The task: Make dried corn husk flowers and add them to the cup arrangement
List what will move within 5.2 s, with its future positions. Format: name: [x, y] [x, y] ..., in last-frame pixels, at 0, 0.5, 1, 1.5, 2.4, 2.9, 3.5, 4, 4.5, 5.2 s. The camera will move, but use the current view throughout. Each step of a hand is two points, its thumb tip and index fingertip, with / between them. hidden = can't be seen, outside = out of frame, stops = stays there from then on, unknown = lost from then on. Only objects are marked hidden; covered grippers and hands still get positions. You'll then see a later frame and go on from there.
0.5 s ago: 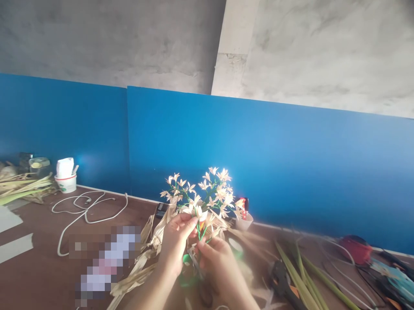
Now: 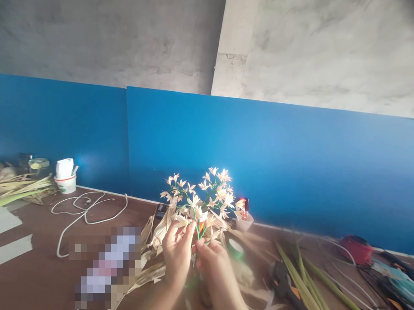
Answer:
left hand: [194, 223]/[190, 223] [202, 221]/[201, 223] [206, 224]/[205, 226] [205, 224]/[203, 230] [198, 218]/[195, 224] [197, 220]/[199, 225] [197, 223]/[197, 222] [198, 217]/[196, 213] [192, 216]/[193, 220] [194, 215]/[193, 225]
right hand: [198, 238]/[196, 248] [200, 235]/[199, 245] [211, 230]/[210, 225] [212, 231]/[213, 239] [208, 233]/[210, 232] [202, 239]/[202, 249] [200, 243]/[198, 244] [204, 234]/[202, 232] [197, 241]/[195, 248] [194, 246]/[194, 246]

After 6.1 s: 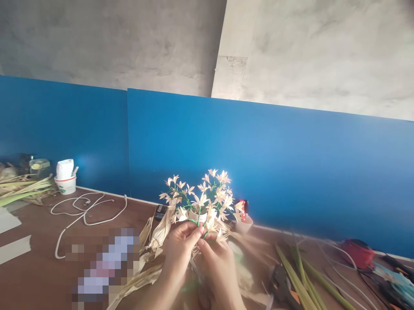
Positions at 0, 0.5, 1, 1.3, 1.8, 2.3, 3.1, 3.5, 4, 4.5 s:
corn husk flower sprig with green stem: [198, 222] [196, 222] [197, 224] [197, 224] [203, 217] [199, 213] [167, 197] [144, 207] [148, 209] [160, 212]
black-handled scissors: [199, 282] [199, 282] [199, 282] [199, 282] [199, 282] [199, 282] [199, 282] [203, 272] [203, 240] [214, 236]
left hand: [206, 227]/[202, 232] [206, 227]/[204, 227] [209, 231]/[208, 231] [207, 230]/[206, 231] [210, 235]/[208, 232] [207, 230]/[204, 234] [183, 210]/[179, 212] [168, 203]/[166, 208] [168, 204]/[167, 208] [182, 211]/[178, 216]
right hand: [200, 236]/[202, 240] [202, 237]/[202, 242] [207, 234]/[211, 246] [208, 233]/[210, 244] [209, 232]/[207, 236] [208, 233]/[205, 230] [207, 266]/[204, 265] [209, 283]/[202, 269] [197, 251]/[200, 242] [205, 234]/[205, 236]

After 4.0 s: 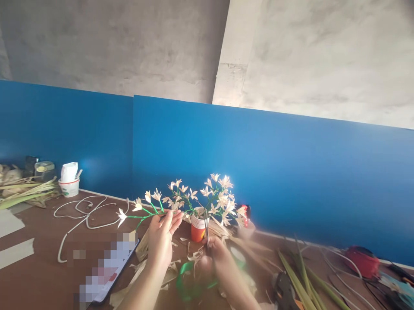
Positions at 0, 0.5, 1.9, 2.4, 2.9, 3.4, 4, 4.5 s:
corn husk flower sprig with green stem: [152, 214] [163, 217] [152, 225] [150, 225] [151, 222] [155, 215] [157, 211] [153, 218]
black-handled scissors: [208, 245] [218, 241] [206, 249] [206, 248] [206, 247] stops
left hand: [172, 209]/[170, 213] [185, 215]/[181, 221] [203, 229]/[203, 232] stops
right hand: [200, 257]/[202, 248] [209, 240]/[208, 241] [196, 251]/[198, 252] [196, 250]/[194, 252] [195, 250]/[194, 253] [196, 251]/[197, 254] [196, 253]/[200, 254] [197, 252]/[200, 257]

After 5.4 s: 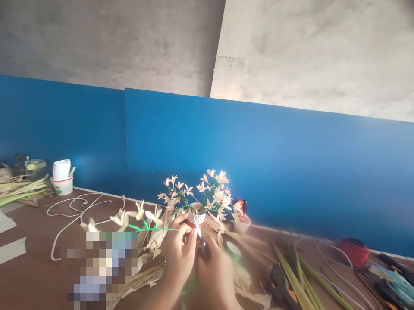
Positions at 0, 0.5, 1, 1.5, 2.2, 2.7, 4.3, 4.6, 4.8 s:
corn husk flower sprig with green stem: [137, 226] [154, 213] [151, 211] [148, 218] [133, 210] [165, 200] [182, 202] [206, 215] [182, 204]
black-handled scissors: [202, 240] [199, 238] [200, 238] [201, 242] [198, 275] [192, 280] stops
left hand: [196, 229]/[196, 236] [196, 223]/[196, 229] [192, 222]/[192, 225] [195, 227]/[196, 228] [185, 217]/[184, 222] [195, 235]/[192, 241] [197, 248]/[199, 257] [194, 250]/[201, 260] [196, 244]/[197, 252]
right hand: [199, 253]/[196, 243] [191, 245]/[193, 248] [194, 251]/[193, 249] [190, 247]/[194, 248] [202, 278]/[200, 264] [202, 255]/[194, 243] [200, 259]/[202, 267] [196, 258]/[204, 269] [199, 254]/[203, 263]

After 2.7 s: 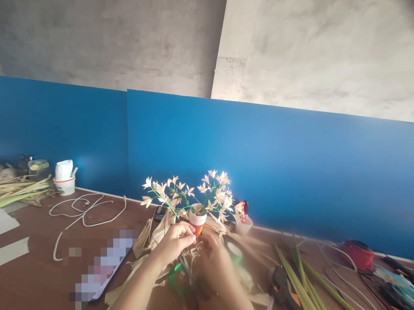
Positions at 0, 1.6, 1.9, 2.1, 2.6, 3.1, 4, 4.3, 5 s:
corn husk flower sprig with green stem: [166, 201] [184, 202] [207, 216] [184, 205] [173, 201] [186, 205] [160, 202] [167, 205] [175, 206]
left hand: [196, 236]/[194, 242] [199, 250]/[201, 258] [196, 251]/[203, 261] [197, 245]/[199, 253] [202, 238]/[200, 245] [202, 239]/[202, 249] [192, 228]/[192, 234] [198, 228]/[201, 236] [193, 218]/[198, 220]
right hand: [203, 256]/[196, 244] [202, 260]/[204, 268] [198, 259]/[206, 270] [201, 255]/[204, 264] [202, 253]/[206, 259] [205, 247]/[209, 256] [199, 248]/[195, 238] unknown

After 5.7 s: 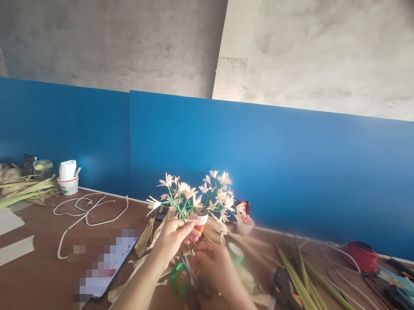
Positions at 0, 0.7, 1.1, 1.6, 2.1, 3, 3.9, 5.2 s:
corn husk flower sprig with green stem: [179, 207] [179, 206] [177, 205] [162, 200] [148, 203] [145, 206] [137, 216] [138, 214]
black-handled scissors: [195, 280] [195, 280] [195, 280] [195, 277] [199, 250] [198, 243] [200, 239] [202, 240]
left hand: [196, 220]/[199, 223] [196, 220]/[198, 225] [190, 217]/[193, 221] [181, 207]/[182, 208] [171, 204]/[173, 203] [170, 204]/[172, 203] [164, 207]/[169, 204] [165, 205]/[170, 203]
right hand: [193, 251]/[193, 255] [188, 255]/[192, 266] [186, 261]/[186, 272] [205, 298]/[198, 270] [199, 264]/[197, 258] [201, 258]/[193, 248] [204, 241]/[194, 241] [199, 243]/[197, 240]

